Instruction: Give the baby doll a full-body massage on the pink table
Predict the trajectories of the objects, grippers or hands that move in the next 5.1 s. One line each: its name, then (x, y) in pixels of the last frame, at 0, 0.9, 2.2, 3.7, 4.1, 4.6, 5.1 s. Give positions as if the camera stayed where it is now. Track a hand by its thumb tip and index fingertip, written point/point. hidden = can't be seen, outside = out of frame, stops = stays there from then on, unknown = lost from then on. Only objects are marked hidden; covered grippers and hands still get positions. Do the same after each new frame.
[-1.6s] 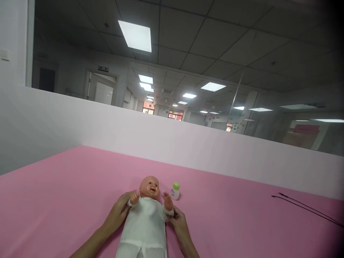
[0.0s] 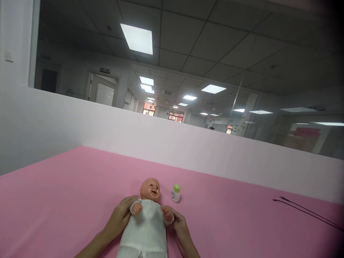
left hand: (132, 208)/(140, 199) (130, 204)/(134, 194) (128, 198)/(124, 186) (128, 202)/(124, 184) (118, 191)/(108, 181) (114, 194)/(114, 191) (117, 195)/(120, 191)
right hand: (165, 219)/(165, 210) (168, 218)/(168, 208) (180, 207)/(180, 202) (172, 210)/(171, 206) (192, 207)/(193, 207) (185, 210)/(192, 207) (182, 211)/(185, 208)

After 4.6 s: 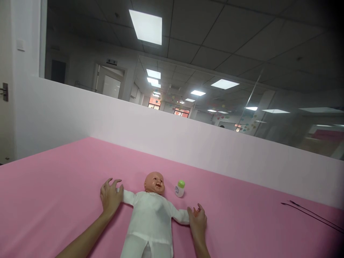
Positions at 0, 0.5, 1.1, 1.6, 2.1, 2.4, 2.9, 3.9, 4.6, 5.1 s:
left hand: (120, 185)/(120, 181) (123, 186)/(125, 182) (148, 190)/(148, 192) (153, 183)/(153, 179) (152, 182)/(152, 178) (152, 182)/(151, 180) (152, 184)/(150, 180) (146, 204)/(145, 192) (113, 203)/(115, 199) (125, 227)/(134, 223)
right hand: (189, 205)/(196, 203) (186, 206)/(189, 203) (164, 212)/(165, 200) (163, 210)/(164, 201) (170, 186)/(169, 187) (168, 189)/(167, 186) (167, 190)/(166, 187) (169, 213)/(170, 206) (188, 230)/(192, 229) (177, 243)/(178, 239)

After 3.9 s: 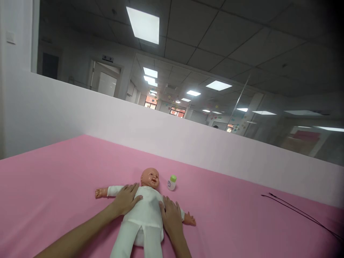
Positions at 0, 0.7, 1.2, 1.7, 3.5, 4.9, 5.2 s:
left hand: (141, 196)/(140, 186) (110, 195)/(112, 191) (122, 214)/(130, 211) (137, 176)/(136, 176) unknown
right hand: (161, 203)/(163, 197) (178, 217)/(182, 216) (168, 227)/(169, 224) (171, 189)/(167, 189) (164, 206)/(162, 199) (165, 198)/(163, 204) (160, 212)/(161, 208)

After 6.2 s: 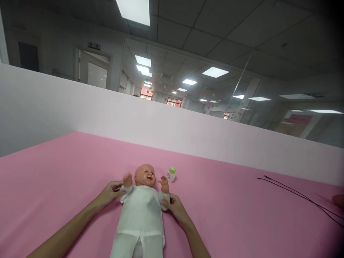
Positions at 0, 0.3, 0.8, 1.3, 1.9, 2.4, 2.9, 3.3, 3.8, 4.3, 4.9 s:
left hand: (127, 191)/(127, 193) (123, 200)/(123, 198) (127, 186)/(127, 188) (126, 190)/(128, 188) (126, 182)/(127, 184) (128, 193)/(131, 189) (126, 184)/(128, 182) (127, 201)/(131, 199) (124, 182)/(124, 173) (124, 182)/(122, 172) (111, 180)/(107, 168)
right hand: (162, 200)/(160, 201) (161, 207)/(161, 202) (163, 199)/(161, 200) (163, 201)/(161, 196) (169, 190)/(162, 193) (160, 206)/(159, 199) (164, 199)/(160, 194) (160, 206)/(158, 202) (163, 198)/(161, 191) (168, 194)/(167, 189) (183, 189)/(190, 187)

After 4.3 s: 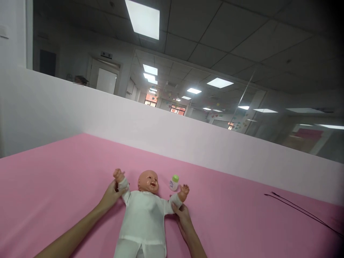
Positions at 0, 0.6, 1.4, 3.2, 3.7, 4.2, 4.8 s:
left hand: (128, 187)/(126, 176) (115, 183)/(112, 172) (121, 204)/(132, 202) (168, 183)/(172, 180) unknown
right hand: (172, 203)/(170, 197) (186, 200)/(193, 198) (167, 208)/(165, 203) (162, 191)/(166, 179) (155, 206)/(160, 185) (156, 214)/(160, 192) (145, 220)/(147, 203)

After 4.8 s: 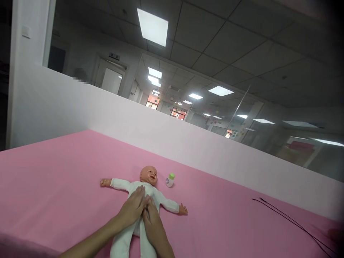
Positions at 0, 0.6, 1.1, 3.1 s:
left hand: (150, 199)/(148, 189) (139, 200)/(136, 189) (151, 200)/(148, 188) unknown
right hand: (145, 206)/(146, 193) (152, 202)/(157, 195) (144, 201)/(146, 188) (177, 207)/(181, 210)

